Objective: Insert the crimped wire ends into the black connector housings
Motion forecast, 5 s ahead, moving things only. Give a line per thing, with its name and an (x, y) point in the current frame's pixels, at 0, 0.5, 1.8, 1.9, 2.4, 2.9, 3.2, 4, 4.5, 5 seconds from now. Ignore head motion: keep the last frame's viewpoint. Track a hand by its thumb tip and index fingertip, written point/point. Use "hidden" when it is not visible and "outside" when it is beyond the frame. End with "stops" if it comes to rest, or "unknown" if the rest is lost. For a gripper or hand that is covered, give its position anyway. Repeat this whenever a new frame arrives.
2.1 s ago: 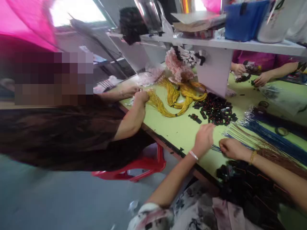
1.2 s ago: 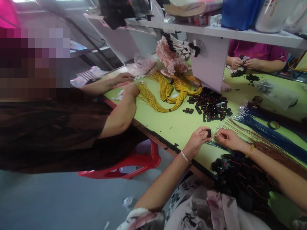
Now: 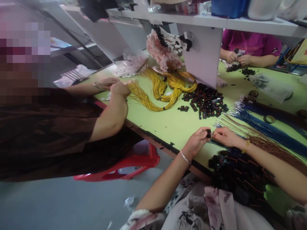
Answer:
black connector housing: (209, 134) (208, 134) (210, 137) (211, 137) (211, 138) (215, 133) (215, 133) (216, 135) stops
dark blue crimped wire: (213, 135) (212, 136) (214, 139) (214, 139) (220, 143) (222, 141) hidden hidden hidden hidden
blue crimped wire: hidden hidden hidden hidden hidden (220, 127) (219, 129) (219, 131) (219, 130) (225, 139)
left hand: (209, 132)/(209, 130) (209, 133)/(210, 130) (212, 134)/(210, 133) (212, 135)/(211, 133) (214, 136)/(213, 135) (216, 133)/(215, 131) (216, 132)/(215, 129) (217, 134)/(216, 131) (218, 132)/(216, 132) (220, 133)/(218, 132)
right hand: (214, 136)/(217, 141) (215, 136)/(219, 140) (215, 138)/(217, 141) (214, 139)/(217, 142) (228, 126)/(228, 127) (223, 126)/(223, 129) (222, 133)/(223, 136) (221, 136)/(223, 139) (220, 136)/(221, 139) (224, 122)/(225, 124)

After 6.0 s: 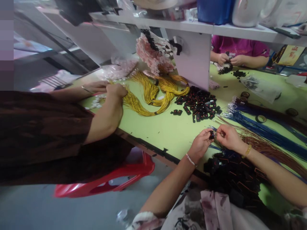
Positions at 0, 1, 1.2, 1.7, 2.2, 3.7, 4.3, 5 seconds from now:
black connector housing: hidden hidden hidden hidden (198, 119) (204, 135) (204, 138) (208, 131)
left hand: (212, 133)/(212, 131) (214, 134)/(213, 133) (215, 136)/(216, 133) (216, 139)/(220, 137) (202, 122)/(201, 117) (205, 131)/(204, 132) (204, 132)/(203, 134) (208, 128)/(207, 129)
right hand: (219, 134)/(219, 136) (218, 136)/(219, 139) (217, 131)/(218, 135) (210, 139)/(210, 141) (207, 131)/(209, 132) (207, 136)/(210, 139) (207, 136)/(210, 140) (217, 130)/(217, 132)

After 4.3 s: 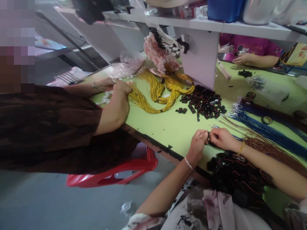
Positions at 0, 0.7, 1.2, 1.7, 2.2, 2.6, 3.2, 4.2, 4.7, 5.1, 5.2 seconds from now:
black connector housing: (208, 137) (212, 130) (214, 131) (215, 132) (215, 132) (215, 132) (216, 132) (224, 140) (220, 135) stops
left hand: (208, 131)/(207, 133) (212, 127)/(211, 128) (214, 128)/(214, 128) (216, 129)/(215, 130) (217, 129)/(215, 131) (216, 129)/(213, 131) (217, 130)/(215, 132) (227, 138)/(225, 137) (222, 133)/(221, 133) (221, 130)/(220, 131) (220, 130)/(219, 130)
right hand: (211, 135)/(214, 139) (221, 130)/(221, 132) (220, 134)/(221, 136) (219, 135)/(220, 137) (220, 134)/(220, 136) (220, 134)/(222, 137) (219, 135)/(220, 138) (227, 122)/(226, 124) (224, 130)/(224, 132) (226, 134)/(228, 137) (226, 133)/(227, 136)

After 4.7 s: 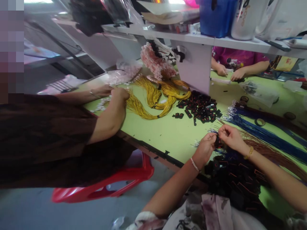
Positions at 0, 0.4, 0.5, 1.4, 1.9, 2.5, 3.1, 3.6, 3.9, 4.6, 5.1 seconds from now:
black connector housing: hidden hidden hidden hidden (181, 116) (188, 123) (197, 130) (202, 135) (202, 137) (203, 138) (201, 139)
dark blue crimped wire: hidden hidden hidden hidden hidden hidden hidden (206, 137) (206, 138) (207, 138) (211, 143)
left hand: (218, 136)/(217, 137) (217, 133)/(216, 134) (216, 133)/(216, 134) (219, 137)/(218, 138) (244, 174)/(248, 163) (188, 124)/(190, 124) (197, 128)/(197, 125) (202, 134)/(204, 131) (203, 134)/(205, 132) (206, 135)/(205, 134) (204, 137)/(204, 136)
right hand: (220, 133)/(220, 135) (222, 137)/(224, 139) (222, 136)/(223, 139) (222, 135)/(223, 139) (207, 146)/(209, 148) (209, 139)/(209, 141) (208, 137)/(208, 139) (208, 139)/(210, 142) (208, 140)/(209, 142) (208, 139)/(210, 142) (216, 132)/(216, 132)

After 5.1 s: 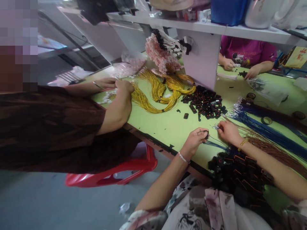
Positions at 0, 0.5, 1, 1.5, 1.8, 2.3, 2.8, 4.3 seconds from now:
black connector housing: (206, 135) (210, 132) (214, 132) (215, 132) (215, 132) stops
left hand: (209, 133)/(208, 131) (212, 130)/(212, 129) (215, 130)/(217, 127) (216, 131)/(216, 128) (216, 130)/(216, 128) (218, 132)/(216, 130) (219, 130)/(216, 130) (218, 130)/(219, 129)
right hand: (220, 128)/(220, 128) (222, 129)/(221, 130) (221, 132)/(222, 135) (220, 131)/(222, 136) (220, 132)/(222, 136) (220, 131)/(221, 135) (220, 133)/(220, 135) (223, 133)/(224, 135)

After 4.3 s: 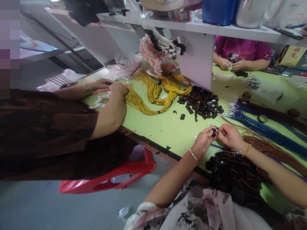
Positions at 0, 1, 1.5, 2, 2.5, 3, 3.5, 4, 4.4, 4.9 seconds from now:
black connector housing: (214, 132) (221, 144) hidden hidden hidden hidden hidden hidden hidden hidden
black connector housing: (182, 116) (182, 116) (182, 116) (182, 121) (201, 130) (205, 131) (205, 131) (206, 133) (203, 132) (204, 132)
left hand: (214, 130)/(215, 129) (229, 139)/(232, 135) (230, 152)/(234, 145) (183, 123)/(186, 122) (202, 128)/(203, 126) (205, 130)/(207, 127) (208, 131)/(207, 128) (209, 131)/(207, 130) (205, 130)/(204, 129) (206, 131)/(205, 129)
right hand: (220, 133)/(221, 135) (219, 128)/(220, 131) (210, 142)/(210, 144) (210, 137)/(210, 137) (210, 134)/(211, 136) (212, 134)/(213, 137) (211, 134)/(212, 136) (211, 134)/(213, 137) (216, 143)/(216, 143) (216, 135)/(215, 137)

